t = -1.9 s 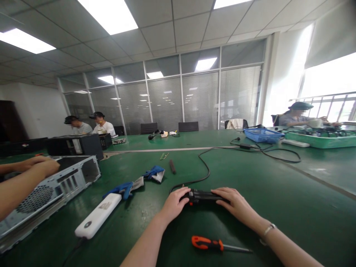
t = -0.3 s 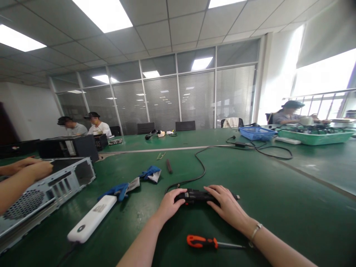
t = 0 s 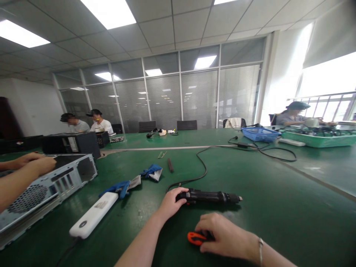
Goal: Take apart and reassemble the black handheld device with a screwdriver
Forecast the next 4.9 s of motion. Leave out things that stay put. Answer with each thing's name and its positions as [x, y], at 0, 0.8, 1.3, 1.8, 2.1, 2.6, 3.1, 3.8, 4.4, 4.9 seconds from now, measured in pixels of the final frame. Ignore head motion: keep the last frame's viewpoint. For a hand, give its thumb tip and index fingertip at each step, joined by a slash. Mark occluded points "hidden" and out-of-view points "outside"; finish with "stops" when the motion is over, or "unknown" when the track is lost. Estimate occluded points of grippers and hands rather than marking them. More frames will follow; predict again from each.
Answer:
orange and black screwdriver: [204, 239] [198, 188] [194, 191] [196, 185] [199, 187] [203, 186] [204, 188] [207, 184] [205, 181] [201, 181]
black corded handheld device: [207, 197] [208, 199] [208, 199] [207, 200] [214, 206] [214, 206] [215, 208] [213, 207] stops
left hand: [185, 202]/[189, 192] [188, 206]/[189, 193] [188, 205]/[190, 194] [192, 211]/[192, 195] [197, 220]/[198, 201] [197, 220]/[196, 198] [197, 220]/[197, 198] [197, 219]/[197, 198] [197, 220]/[193, 201] [197, 219]/[194, 201]
right hand: [203, 250]/[199, 235] [197, 192]/[194, 176] [195, 195]/[188, 180] [196, 190]/[194, 172] [198, 191]/[197, 174] [202, 189]/[200, 173] [204, 192]/[203, 174] [208, 188]/[211, 171] [205, 185]/[207, 168] [203, 185]/[203, 167]

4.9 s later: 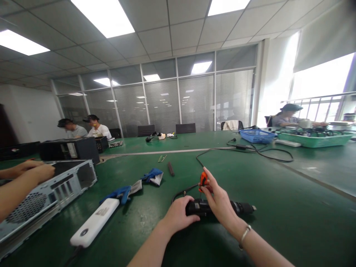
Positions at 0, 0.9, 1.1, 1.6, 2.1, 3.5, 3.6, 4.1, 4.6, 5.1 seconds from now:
orange and black screwdriver: [202, 183] [205, 182] [205, 183] [204, 182] [203, 182] [202, 183] [202, 184] [191, 190] [188, 192] [184, 192]
left hand: [200, 222]/[196, 204] [229, 266]/[241, 257] [200, 218]/[196, 203] [197, 222]/[195, 203] [195, 222]/[194, 205] [195, 221]/[195, 205] [195, 221]/[195, 205] [196, 222]/[193, 212] [196, 221]/[193, 211] [192, 216]/[189, 212]
right hand: [205, 188]/[204, 169] [205, 187]/[205, 170] [205, 187]/[206, 170] [204, 185]/[206, 167] [201, 187]/[202, 169] [203, 187]/[201, 168] [203, 187]/[201, 169] [194, 196]/[191, 179] [192, 196]/[187, 180] [186, 194]/[177, 179]

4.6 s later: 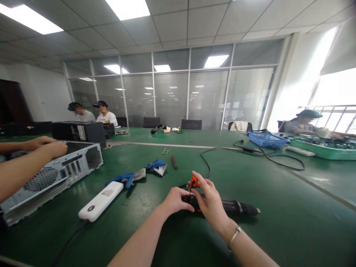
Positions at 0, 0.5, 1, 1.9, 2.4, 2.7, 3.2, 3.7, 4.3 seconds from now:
orange and black screwdriver: [193, 184] [189, 183] [191, 184] [190, 186] [191, 184] [202, 175] [213, 173] [211, 175] [209, 177]
left hand: [197, 212]/[195, 203] [193, 207]/[190, 204] [193, 207]/[191, 204] [194, 208]/[192, 205] [194, 206]/[192, 205] [196, 211]/[195, 197] stops
right hand: [197, 189]/[194, 172] [190, 186]/[184, 170] [193, 188]/[185, 171] [193, 188]/[184, 173] [194, 188]/[187, 170] [203, 179]/[205, 160] [212, 177]/[215, 160] [211, 180]/[211, 162] [208, 181]/[208, 163]

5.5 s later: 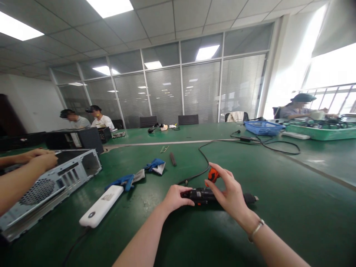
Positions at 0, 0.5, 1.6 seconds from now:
right hand: [208, 179]/[209, 165] [211, 186]/[210, 168] [210, 188]/[207, 170]

